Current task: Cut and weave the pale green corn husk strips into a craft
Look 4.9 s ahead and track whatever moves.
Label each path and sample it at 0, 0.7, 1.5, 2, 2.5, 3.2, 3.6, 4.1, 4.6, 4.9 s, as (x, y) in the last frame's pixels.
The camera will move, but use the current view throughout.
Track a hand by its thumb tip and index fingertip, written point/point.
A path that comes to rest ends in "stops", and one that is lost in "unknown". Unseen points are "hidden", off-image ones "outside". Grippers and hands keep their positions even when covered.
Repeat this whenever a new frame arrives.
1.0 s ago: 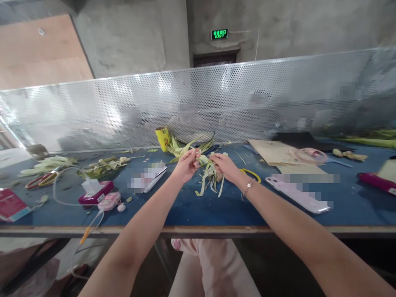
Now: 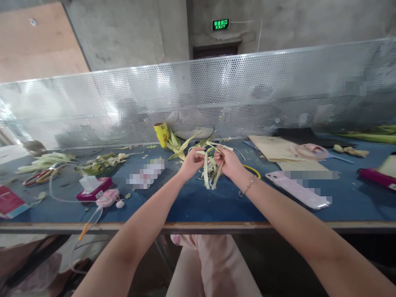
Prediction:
left hand: (209, 162)/(205, 152) (207, 153)/(203, 161) (205, 153)/(201, 160) (198, 152)/(192, 160) (201, 155)/(198, 160) (209, 162)/(205, 162) (208, 163)/(207, 163) (207, 161)/(205, 163) (207, 159)/(204, 159) (196, 150)/(195, 152)
right hand: (216, 147)/(219, 148) (206, 152)/(209, 153) (207, 153)/(209, 154) (209, 167)/(205, 161) (207, 154)/(204, 157) (205, 156)/(209, 158) (205, 155)/(209, 160) (206, 159)/(205, 158) (209, 152)/(207, 155) (210, 149)/(206, 152)

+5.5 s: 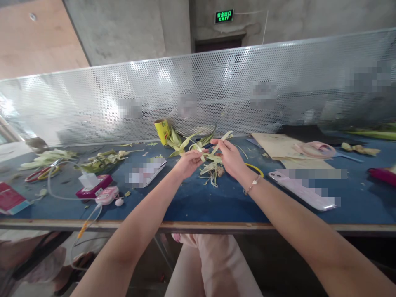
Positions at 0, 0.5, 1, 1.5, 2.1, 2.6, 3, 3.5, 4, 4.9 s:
pale green corn husk strips (woven bunch): (207, 154) (205, 154) (204, 159) (205, 157) (200, 155) (199, 156) (200, 156) (201, 155) (202, 156) (204, 158)
left hand: (202, 154)/(199, 155) (211, 165)/(207, 164) (207, 151)/(208, 157) (207, 156)/(204, 160) (194, 153)/(195, 152) (193, 154)/(190, 154) (196, 154)/(194, 154) (194, 150)/(194, 150) (195, 151)/(194, 150) (208, 156)/(208, 158)
right hand: (218, 140)/(212, 142) (207, 154)/(208, 156) (207, 156)/(201, 159) (211, 159)/(205, 160) (207, 158)/(211, 158) (206, 163)/(209, 158) (207, 156)/(209, 156) (205, 161)/(206, 160) (203, 163)/(205, 165) (205, 162)/(209, 160)

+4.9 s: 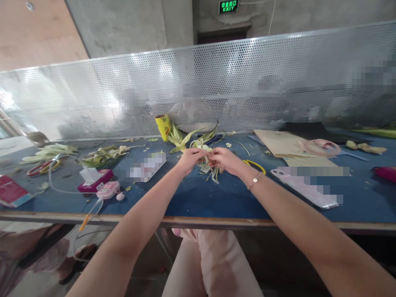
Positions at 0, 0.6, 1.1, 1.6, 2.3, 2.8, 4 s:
left hand: (210, 152)/(209, 154) (206, 152)/(204, 155) (211, 161)/(210, 164) (210, 160)/(208, 163) (206, 152)/(206, 150) (205, 153)/(206, 153) (198, 153)/(199, 146)
right hand: (206, 158)/(210, 156) (214, 152)/(216, 156) (210, 151)/(210, 158) (213, 146)/(212, 145) (214, 144)/(210, 144) (200, 163)/(200, 145) (222, 150)/(215, 142)

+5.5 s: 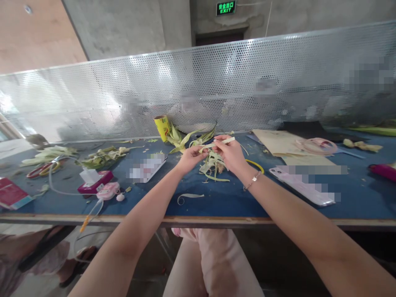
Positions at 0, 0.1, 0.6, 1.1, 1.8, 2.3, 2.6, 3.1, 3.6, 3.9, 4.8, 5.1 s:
pale green corn husk strips (woven bunch): (209, 147) (209, 146) (206, 148) (200, 150) (198, 154) (198, 152) (202, 151) (205, 150) (201, 151) (202, 148) (198, 150) (196, 152)
left hand: (210, 154)/(208, 153) (207, 151)/(207, 152) (203, 149)/(203, 149) (200, 146)/(201, 151) (203, 147)/(207, 147) (204, 152)/(207, 147) (208, 154)/(207, 149) (212, 159)/(206, 151) (202, 153)/(204, 151) (195, 145)/(201, 146) (196, 141)/(199, 147) (193, 141)/(196, 147)
right hand: (212, 140)/(216, 139) (214, 139)/(218, 139) (214, 145)/(217, 142) (209, 144)/(207, 139) (203, 151)/(200, 152) (207, 147)/(205, 154) (204, 149)/(204, 151) (204, 149)/(206, 151) (209, 145)/(205, 152) (210, 144)/(208, 145) (209, 159)/(202, 160) (202, 167)/(191, 164)

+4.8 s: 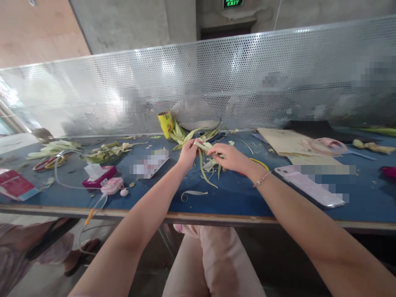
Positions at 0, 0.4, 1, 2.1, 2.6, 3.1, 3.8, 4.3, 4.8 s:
pale green corn husk strips (woven bunch): (202, 147) (200, 149) (203, 149) (208, 150) (208, 150) (205, 152) (208, 151) (210, 150) (210, 157)
left hand: (200, 138)/(203, 144) (197, 137)/(200, 143) (198, 135)/(200, 143) (218, 154)/(211, 146) (216, 152)/(211, 154) (210, 145)/(205, 148) (213, 146)/(206, 149) (217, 154)/(211, 156) (219, 152)/(215, 156)
right hand: (214, 157)/(206, 157) (206, 164)/(194, 161) (206, 152)/(204, 154) (208, 144)/(212, 151) (209, 145)/(213, 148) (209, 157)/(208, 154) (214, 150)/(220, 158) (219, 141)/(218, 150) (213, 148)/(209, 149)

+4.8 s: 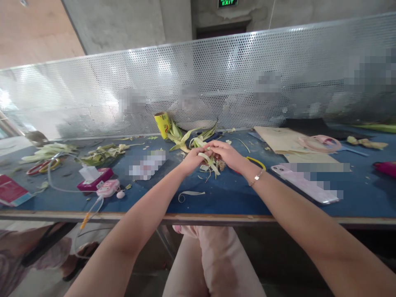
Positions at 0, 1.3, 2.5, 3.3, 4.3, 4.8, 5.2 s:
pale green corn husk strips (woven bunch): (207, 157) (202, 150) stops
left hand: (216, 152)/(212, 156) (209, 148)/(205, 155) (209, 143)/(204, 153) (206, 143)/(203, 151) (211, 146)/(206, 155) (213, 147)/(208, 155) (210, 145)/(206, 152)
right hand: (209, 148)/(206, 149) (210, 151)/(214, 157) (210, 149)/(209, 149) (209, 144)/(210, 143) (205, 149)/(207, 148) (209, 144)/(211, 137) (210, 141)/(206, 136)

